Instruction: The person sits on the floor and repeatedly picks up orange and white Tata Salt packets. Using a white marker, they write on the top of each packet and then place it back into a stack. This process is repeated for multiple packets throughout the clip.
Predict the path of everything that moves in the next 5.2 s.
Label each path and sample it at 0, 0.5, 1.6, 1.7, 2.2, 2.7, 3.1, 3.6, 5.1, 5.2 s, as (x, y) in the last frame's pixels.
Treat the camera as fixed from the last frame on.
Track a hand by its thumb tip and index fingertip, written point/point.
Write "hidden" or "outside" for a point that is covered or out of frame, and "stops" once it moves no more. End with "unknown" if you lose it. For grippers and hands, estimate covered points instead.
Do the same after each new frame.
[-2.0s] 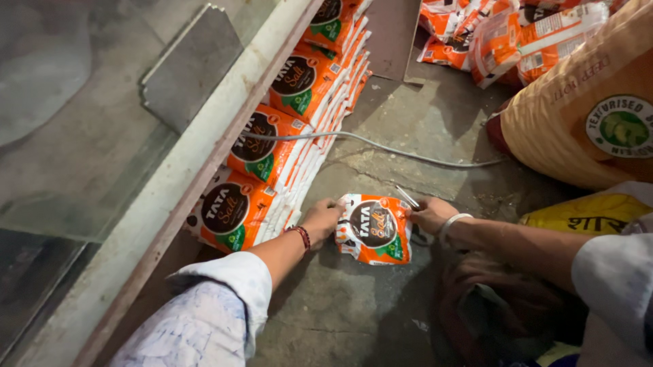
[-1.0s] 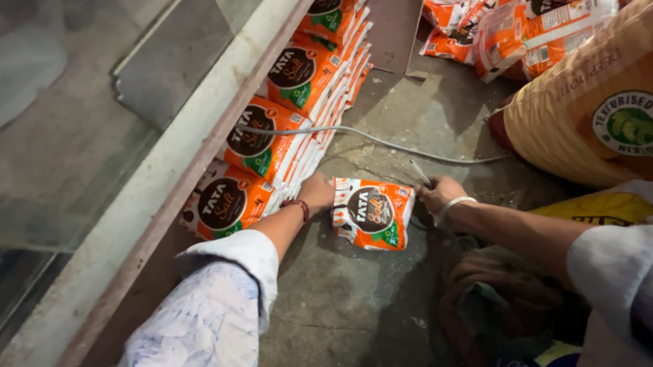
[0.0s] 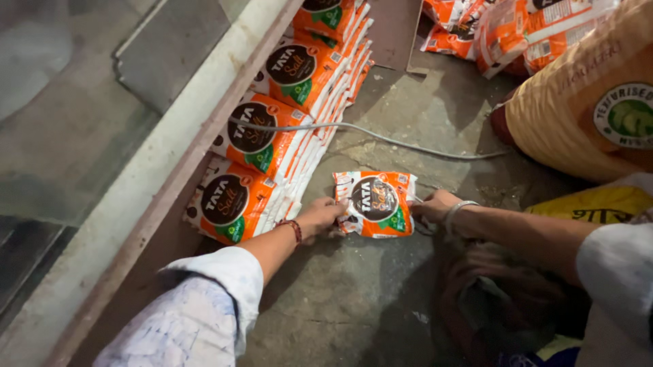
white marker pen: (417, 200) (419, 194) (411, 203) (413, 206) (402, 187) hidden hidden hidden (386, 186) (389, 206)
left hand: (347, 204)/(345, 213) (348, 218)/(345, 216) (349, 222)/(343, 228) (346, 225)/(335, 227) (353, 194)/(341, 160) (365, 222)/(374, 191) (356, 215)/(370, 208) (353, 231)/(355, 226) (350, 209)/(378, 185) (356, 207)/(372, 191)
right hand: (396, 204)/(414, 217) (398, 199)/(406, 203) (397, 222)/(416, 226) (404, 226)/(423, 227) (404, 197)/(396, 180) (406, 213)/(380, 198) (413, 217)/(378, 202) (410, 221)/(381, 214) (406, 192)/(388, 183) (406, 197)/(386, 191)

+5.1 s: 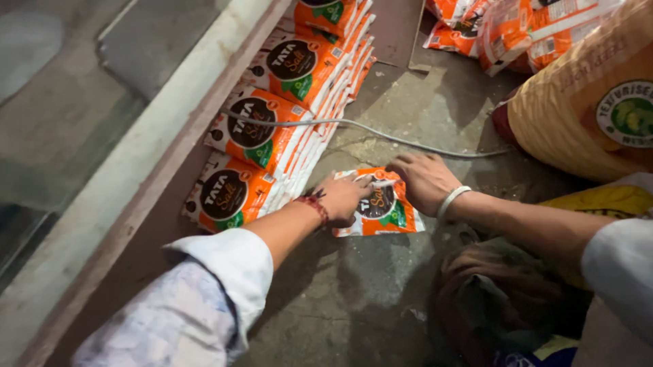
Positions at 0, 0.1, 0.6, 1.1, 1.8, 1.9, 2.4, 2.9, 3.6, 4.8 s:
white marker pen: (386, 183) (388, 203) hidden hidden (393, 236) (389, 227) (393, 227) (389, 221) (385, 210) (365, 202)
left hand: (350, 206)/(378, 182) (355, 204)/(372, 188) (345, 216)/(348, 207) (363, 244)/(385, 209) (360, 210)/(361, 208) (342, 218)/(338, 217) (358, 224)/(368, 212) (350, 226)/(348, 220) (375, 191)/(369, 182) (342, 211)/(350, 200)
right hand: (406, 190)/(387, 180) (405, 194)/(386, 188) (414, 201)/(389, 200) (406, 208)/(390, 205) (398, 221)/(379, 215) (402, 217)/(382, 212) (402, 211)/(379, 210) (403, 209)/(382, 205) (403, 199)/(389, 195) (384, 200)/(360, 197)

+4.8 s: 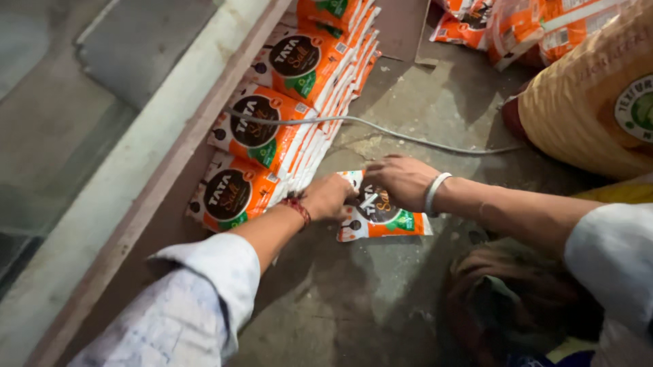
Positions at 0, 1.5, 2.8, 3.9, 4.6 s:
white marker pen: (370, 201) hidden (407, 190) (417, 169) (346, 263)
orange Tata Salt packet: (382, 205) (385, 203) (386, 206) (370, 218) (292, 294)
left hand: (347, 209)/(356, 198) (353, 219)/(367, 183) (379, 272)/(416, 257) (321, 226)/(328, 222) (284, 298)/(282, 280)
right hand: (390, 198)/(366, 195) (408, 193)/(380, 178) (423, 193)/(391, 183) (404, 194)/(411, 201) (342, 291)/(346, 304)

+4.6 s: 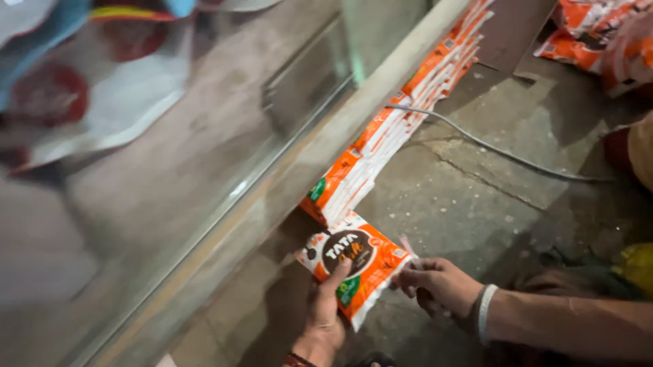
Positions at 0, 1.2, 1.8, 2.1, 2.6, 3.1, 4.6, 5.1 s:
white marker pen: (409, 250) (411, 232) (419, 224) (429, 227) (425, 226) (428, 220) (633, 63) (630, 45)
orange Tata Salt packet: (353, 265) (308, 236) (314, 232) (309, 231) (310, 228) (310, 231) hidden hidden
orange Tata Salt packet: (626, 56) hidden hidden hidden hidden hidden outside (650, 33)
left hand: (347, 265)/(345, 250) (304, 217)/(294, 205) (313, 223)/(293, 199) (317, 227)/(305, 219) (307, 226)/(297, 214) (311, 230)/(305, 229) (492, 191)/(503, 177) (499, 197)/(505, 186)
right hand: (400, 275)/(401, 289) (411, 251)/(409, 260) (415, 244)/(411, 254) (424, 246)/(433, 257) (425, 246)/(422, 255) (426, 240)/(431, 250) (624, 65)/outside (637, 54)/outside

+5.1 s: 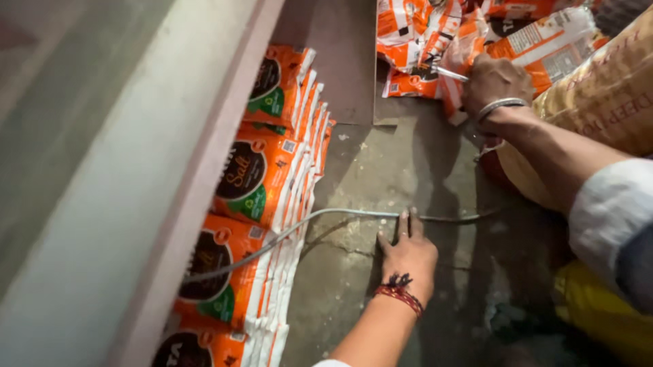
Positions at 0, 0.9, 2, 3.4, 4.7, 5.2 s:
white marker pen: (452, 74) hidden hidden hidden outside outside
orange Tata Salt packet: (462, 63) (395, 342) (386, 342) (386, 345) outside outside
left hand: (417, 259)/(416, 240) (318, 342)/(310, 329) (336, 345)/(329, 336) outside outside outside
right hand: (461, 82)/(474, 73) (476, 365)/(428, 346) (424, 322)/(417, 296) (387, 306)/(395, 293) outside outside

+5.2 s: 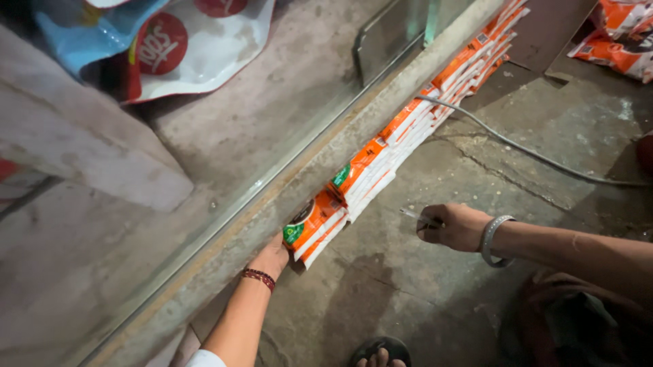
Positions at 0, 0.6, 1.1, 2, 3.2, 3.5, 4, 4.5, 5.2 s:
white marker pen: (416, 216) (426, 214) (453, 209) outside outside outside (635, 73) (503, 201) hidden
orange Tata Salt packet: (615, 52) (615, 52) (615, 52) (615, 52) (631, 51) (632, 51) (559, 106) (466, 204) (481, 207)
left hand: (292, 226)/(292, 221) (308, 209)/(294, 205) (344, 215)/(327, 190) (535, 182)/(561, 117) (536, 168)/(542, 148) (542, 163)/(541, 135) (548, 153)/(519, 131) (452, 200)/(436, 199) (485, 202)/(492, 174)
right hand: (423, 235)/(425, 231) (432, 233)/(436, 231) (456, 227)/(458, 224) (632, 95)/(651, 103) (640, 86)/(649, 83) (647, 44)/(640, 58) (602, 83)/(588, 96) (503, 212)/(511, 224) (534, 179)/(515, 205)

